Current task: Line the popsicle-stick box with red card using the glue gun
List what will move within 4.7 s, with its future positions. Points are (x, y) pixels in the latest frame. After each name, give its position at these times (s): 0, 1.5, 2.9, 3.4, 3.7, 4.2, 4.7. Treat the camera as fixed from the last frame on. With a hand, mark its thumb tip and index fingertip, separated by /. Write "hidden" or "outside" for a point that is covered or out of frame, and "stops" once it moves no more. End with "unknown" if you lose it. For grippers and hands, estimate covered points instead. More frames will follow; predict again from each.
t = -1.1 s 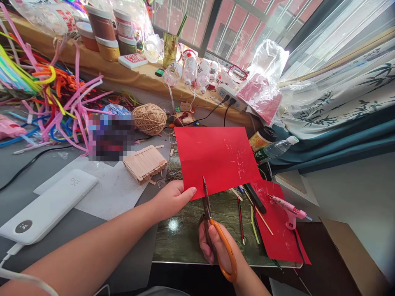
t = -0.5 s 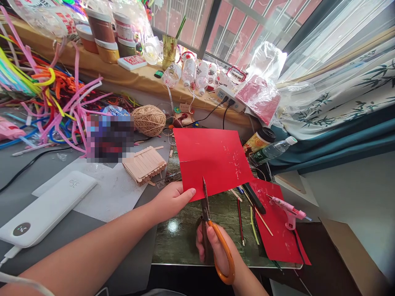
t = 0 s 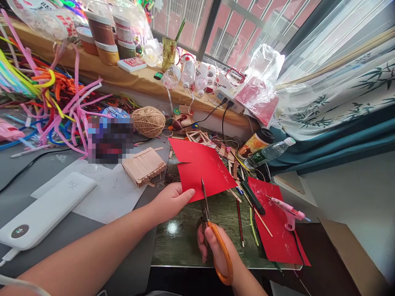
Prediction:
left hand: (198, 190)/(200, 200) (196, 185)/(198, 192) (192, 183)/(193, 194) stops
right hand: (205, 227)/(200, 242) (202, 226)/(205, 244) (207, 242)/(195, 251) (206, 235)/(196, 250) (205, 236)/(197, 250) stops

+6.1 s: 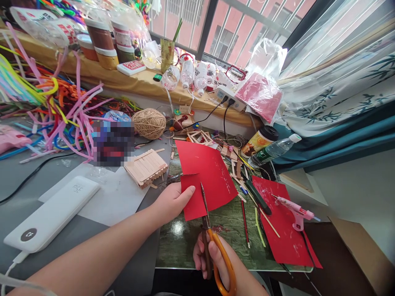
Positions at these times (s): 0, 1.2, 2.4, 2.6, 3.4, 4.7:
left hand: (195, 186)/(197, 199) (195, 189)/(194, 202) (196, 189)/(198, 200) (195, 189)/(197, 199) (196, 188)/(197, 201) (194, 183)/(199, 190)

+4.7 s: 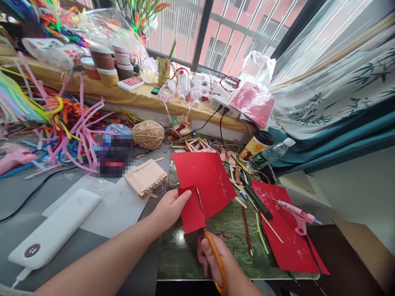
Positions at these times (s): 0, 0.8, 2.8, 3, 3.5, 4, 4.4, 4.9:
orange-handled scissors: (206, 233) (206, 234) (209, 230) (208, 230) (226, 232) (231, 208) (232, 208) (222, 190)
small red card piece: hidden hidden (192, 212) (192, 210) (191, 182) (206, 208) (207, 209) (205, 197)
left hand: (193, 193)/(197, 199) (191, 190)/(196, 199) (192, 193)/(198, 198) (190, 193)/(195, 201) (185, 180)/(183, 177) (205, 201)/(200, 205) (202, 201)/(197, 196) (196, 192)/(189, 193)
right hand: (201, 239)/(200, 252) (200, 238)/(200, 251) (212, 237)/(195, 246) (214, 233)/(195, 249) (213, 250)/(207, 244) (214, 210)/(211, 203) (215, 210)/(214, 203) (222, 202)/(227, 198)

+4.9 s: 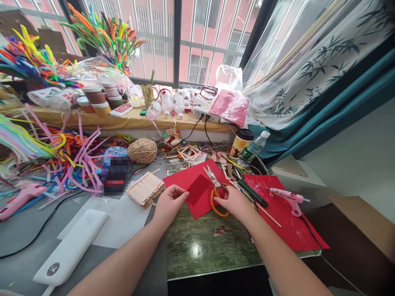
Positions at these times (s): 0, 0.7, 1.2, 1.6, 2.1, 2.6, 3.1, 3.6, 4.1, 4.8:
small red card piece: (199, 196) (203, 205) (200, 218) (200, 217) (196, 213) (194, 208) stops
popsicle-stick box: (146, 189) (146, 189) (151, 184) (187, 174) (185, 175) (194, 182) (197, 194) (196, 197) (195, 199) (193, 204)
left hand: (190, 192)/(185, 195) (175, 188)/(172, 180) (156, 192)/(142, 166) (188, 188)/(176, 166) (186, 187)/(176, 164) (187, 192)/(194, 177) (188, 201)/(188, 172) (187, 201)/(192, 192) (186, 202)/(191, 195) (181, 210)/(188, 197)
right hand: (217, 198)/(221, 194) (211, 204)/(211, 202) (213, 225)/(206, 224) (208, 234)/(206, 219) (205, 225)/(203, 208) (202, 207)/(216, 184) (203, 209)/(209, 187) (205, 212)/(207, 195) (206, 213)/(205, 196) (205, 215)/(203, 200)

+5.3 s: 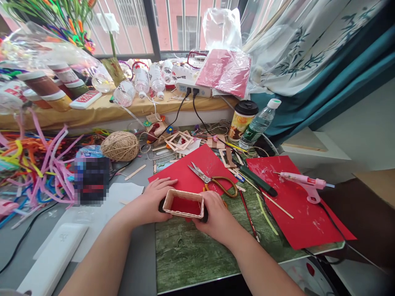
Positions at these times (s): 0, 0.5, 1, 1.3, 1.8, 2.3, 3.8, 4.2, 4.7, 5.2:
small red card piece: (186, 206) (186, 206) (186, 206) (186, 206) (186, 206) (184, 207) (228, 177) (202, 201) (191, 203) (192, 204)
popsicle-stick box: (184, 205) (184, 205) (184, 205) (184, 204) (184, 205) (168, 174) (184, 194) (185, 211) (183, 215) (184, 219)
left hand: (169, 213)/(180, 192) (169, 214)/(181, 193) (173, 221)/(179, 183) (176, 214)/(179, 196) (177, 216)/(179, 196) (152, 177)/(157, 166) (179, 207)/(173, 183) (182, 229)/(186, 193) (181, 225)/(185, 190) (179, 223)/(183, 195)
right hand: (196, 216)/(193, 201) (198, 217)/(193, 201) (195, 225)/(199, 190) (198, 217)/(194, 202) (197, 217)/(195, 202) (194, 214)/(196, 194) (228, 183)/(228, 179) (202, 201)/(202, 193) (193, 200)/(189, 199) (191, 204)/(190, 201)

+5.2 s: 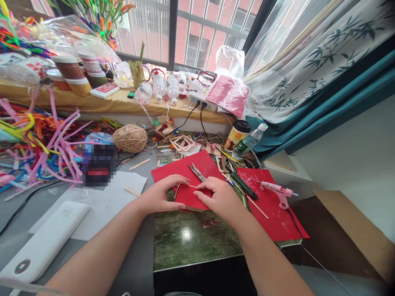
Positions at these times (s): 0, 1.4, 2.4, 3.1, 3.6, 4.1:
small red card piece: (192, 197) (192, 192) (151, 150) (155, 149) (157, 149) hidden
popsicle-stick box: (188, 204) (191, 201) (150, 156) (185, 174) (158, 152) (184, 172)
left hand: (184, 207)/(189, 185) (182, 200)/(186, 182) (145, 157)/(158, 153) (169, 167)/(171, 163) (144, 156)/(155, 152) (169, 166)/(173, 164)
right hand: (196, 192)/(195, 191) (205, 205)/(208, 188) (208, 194)/(215, 178) (199, 187)/(197, 201) (230, 175)/(219, 177) (198, 186)/(191, 191)

